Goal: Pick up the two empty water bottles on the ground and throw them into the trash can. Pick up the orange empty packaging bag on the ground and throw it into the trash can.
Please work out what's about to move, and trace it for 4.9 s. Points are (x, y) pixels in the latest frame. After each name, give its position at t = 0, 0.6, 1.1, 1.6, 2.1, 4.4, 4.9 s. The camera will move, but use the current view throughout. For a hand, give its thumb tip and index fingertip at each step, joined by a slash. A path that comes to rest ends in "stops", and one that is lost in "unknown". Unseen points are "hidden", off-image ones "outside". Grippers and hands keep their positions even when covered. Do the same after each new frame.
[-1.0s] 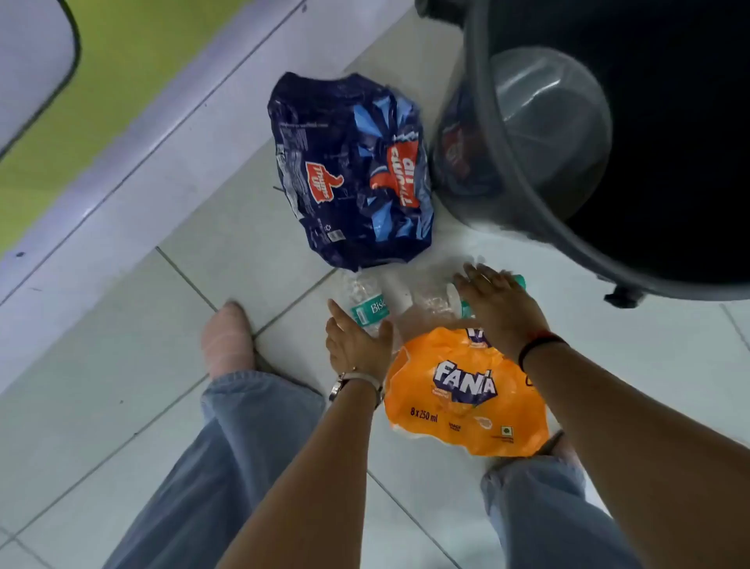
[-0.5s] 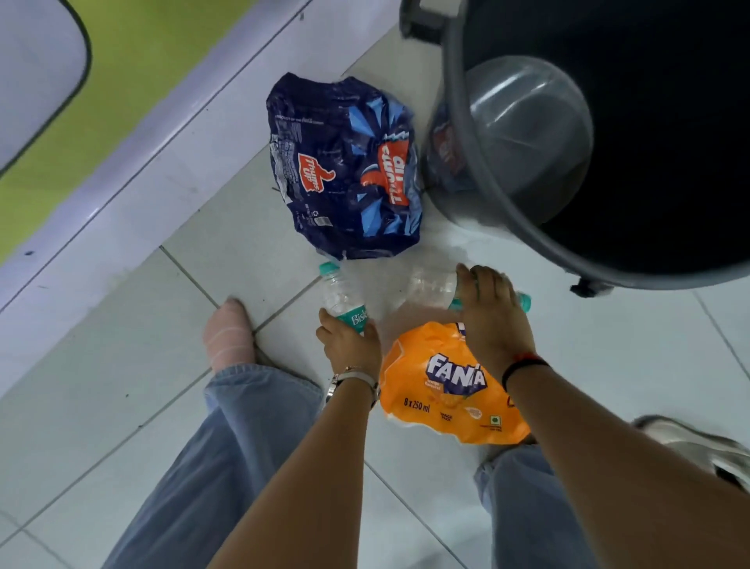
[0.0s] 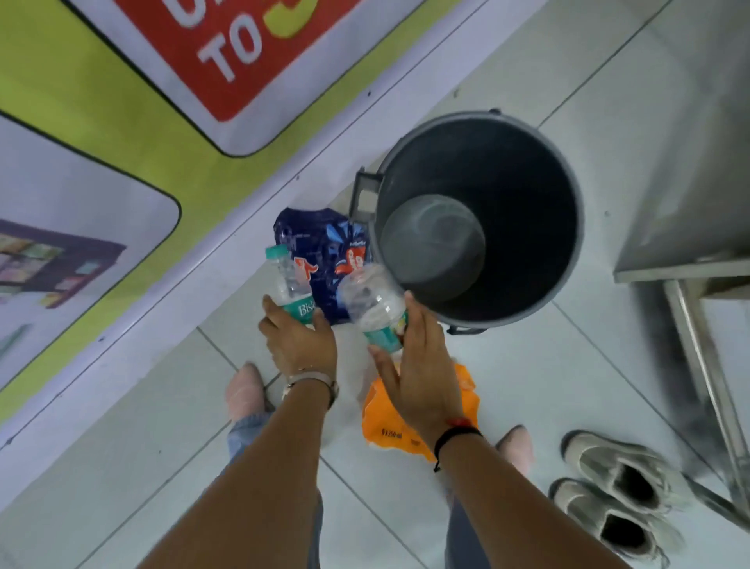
clear water bottle with teal label: (293, 291) (407, 185) (436, 239) (436, 239) (436, 239) (436, 239) hidden
clear water bottle with teal label: (379, 312) (413, 260) (413, 260) (413, 260) (413, 260) (413, 260) hidden
orange Fanta packaging bag: (410, 413) (410, 413) (410, 413) (410, 413) (428, 411) (260, 158) (478, 201)
dark blue Thums Up packaging bag: (325, 258) (325, 258) (325, 258) (325, 258) (325, 258) (198, 244) (466, 272)
left hand: (315, 310)/(264, 295) (437, 213)/(393, 168) (399, 234)/(362, 194) (399, 400)/(383, 354) (383, 441)/(400, 418) unknown
right hand: (369, 338)/(404, 292) (495, 239)/(540, 217) (535, 299)/(560, 272) (415, 447)/(437, 407) (451, 477)/(445, 441) (294, 245)/(261, 226) (528, 271)/(513, 230)

